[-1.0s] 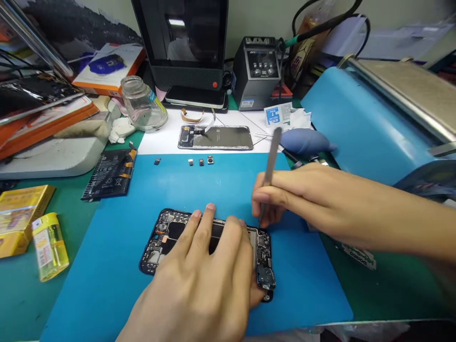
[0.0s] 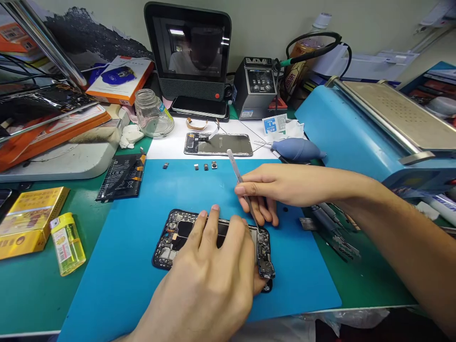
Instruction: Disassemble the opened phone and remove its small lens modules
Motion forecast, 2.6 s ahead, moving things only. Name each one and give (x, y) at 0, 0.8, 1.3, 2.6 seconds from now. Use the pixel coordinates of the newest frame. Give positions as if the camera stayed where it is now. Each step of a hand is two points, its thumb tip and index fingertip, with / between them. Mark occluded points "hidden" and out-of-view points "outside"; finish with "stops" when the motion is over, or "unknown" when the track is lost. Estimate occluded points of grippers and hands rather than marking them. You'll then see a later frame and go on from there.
metal tweezers: (243, 188) (250, 187) stops
right hand: (224, 197)/(248, 212) (231, 191)/(252, 211) (231, 189)/(251, 210) (234, 193)/(255, 212)

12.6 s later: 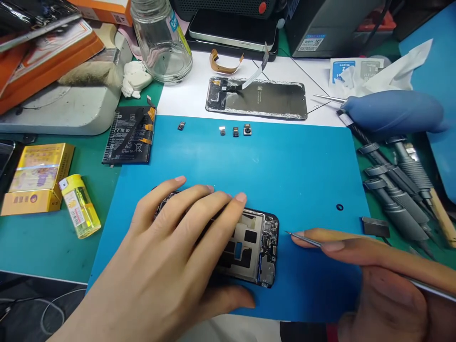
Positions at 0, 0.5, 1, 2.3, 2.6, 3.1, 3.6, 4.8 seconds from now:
opened black phone chassis: (212, 237) (215, 235) (226, 231) (223, 217) (222, 212) (223, 209) (221, 210) hidden
metal tweezers: hidden hidden outside outside (339, 287) (326, 275) (316, 265) hidden
left hand: (253, 283)/(245, 204) (255, 266)/(259, 213) outside/(262, 244) (210, 299)/(223, 259) (217, 286)/(217, 267) (219, 283)/(222, 265) (220, 283)/(219, 272) unknown

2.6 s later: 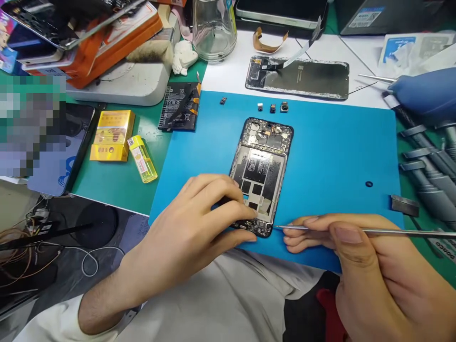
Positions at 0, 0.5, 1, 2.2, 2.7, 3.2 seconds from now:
opened black phone chassis: (259, 177) (260, 174) (257, 175) hidden hidden (377, 242)
metal tweezers: (367, 231) (355, 225) (345, 220) hidden hidden outside

